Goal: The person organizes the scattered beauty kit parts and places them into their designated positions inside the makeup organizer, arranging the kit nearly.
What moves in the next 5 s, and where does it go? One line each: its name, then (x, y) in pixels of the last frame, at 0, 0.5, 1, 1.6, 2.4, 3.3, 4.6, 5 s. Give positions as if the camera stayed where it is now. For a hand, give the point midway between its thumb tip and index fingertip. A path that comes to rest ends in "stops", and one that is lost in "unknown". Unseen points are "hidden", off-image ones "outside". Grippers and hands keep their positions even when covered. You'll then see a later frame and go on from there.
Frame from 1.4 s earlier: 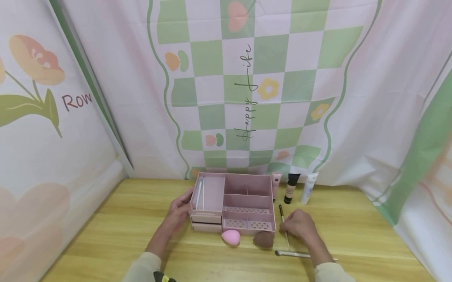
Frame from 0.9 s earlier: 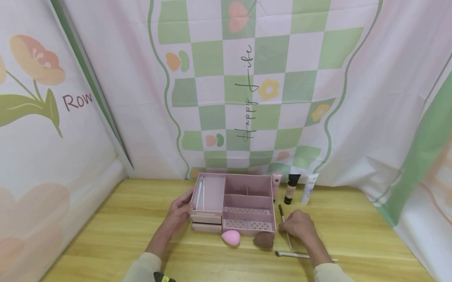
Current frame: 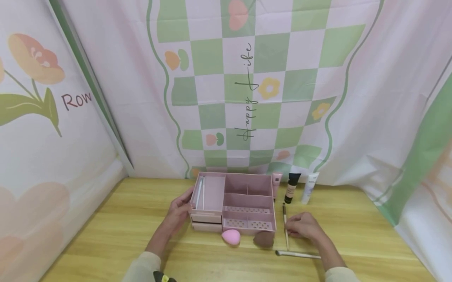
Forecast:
slim makeup brush with cream handle: (286, 226) (285, 225) (283, 219) (279, 212) (263, 206) (249, 199) (233, 187) (227, 186)
right hand: (296, 226) (295, 224) (293, 217) (288, 212) (272, 204) (259, 197) (242, 185) (237, 184)

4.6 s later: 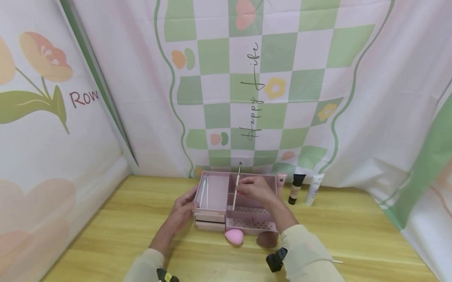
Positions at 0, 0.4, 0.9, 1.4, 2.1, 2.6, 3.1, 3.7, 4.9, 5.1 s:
slim makeup brush with cream handle: (237, 186) (230, 185) (224, 185) (219, 187) (217, 189) (217, 189) (217, 190) (212, 192) stops
right hand: (246, 185) (241, 184) (233, 184) (228, 187) (226, 190) (226, 191) (226, 192) (226, 191) (235, 189) (242, 189)

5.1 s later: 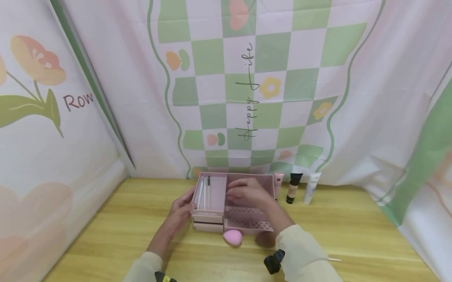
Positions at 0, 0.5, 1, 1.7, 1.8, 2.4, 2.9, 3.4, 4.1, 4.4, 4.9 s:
makeup brush with white handle and wider tip: (331, 259) (331, 259) (331, 259) (331, 259) (331, 259) (331, 259) (308, 255) (309, 258) (308, 257) (310, 253) (304, 239)
right hand: (239, 189) (257, 191) (277, 199) (303, 229) (306, 233) (318, 251) (312, 255) (308, 256) (310, 256) (311, 252) (308, 235)

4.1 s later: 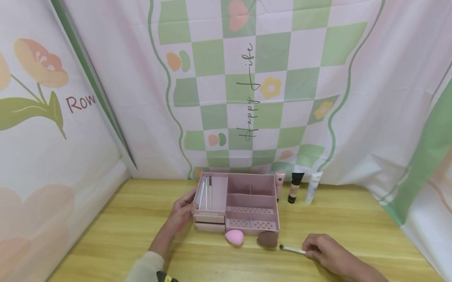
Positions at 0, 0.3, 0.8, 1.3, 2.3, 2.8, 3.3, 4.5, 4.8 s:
makeup brush with white handle and wider tip: (310, 254) (311, 249) (306, 235) (293, 221) (277, 202) (264, 196) (256, 194) (252, 206) (251, 208)
right hand: (312, 255) (314, 251) (310, 234) (298, 221) (284, 202) (273, 196) (265, 194) (259, 206) (258, 208)

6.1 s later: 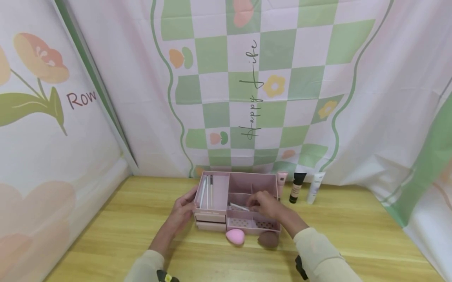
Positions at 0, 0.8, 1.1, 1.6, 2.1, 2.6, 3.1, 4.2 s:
pink makeup sponge: (235, 236) (235, 236) (235, 236) (235, 236) (236, 235) (236, 235) (236, 235) (239, 223)
right hand: (258, 208) (255, 207) (254, 216) (249, 231) (249, 241) (249, 240) (248, 238) (252, 224)

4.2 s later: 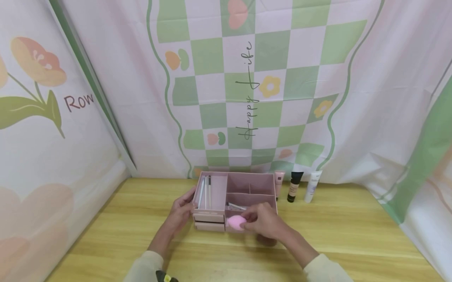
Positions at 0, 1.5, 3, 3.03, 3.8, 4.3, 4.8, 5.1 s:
right hand: (250, 224) (252, 222) (267, 224) (268, 225) (277, 238) (278, 240) (279, 239) (278, 235)

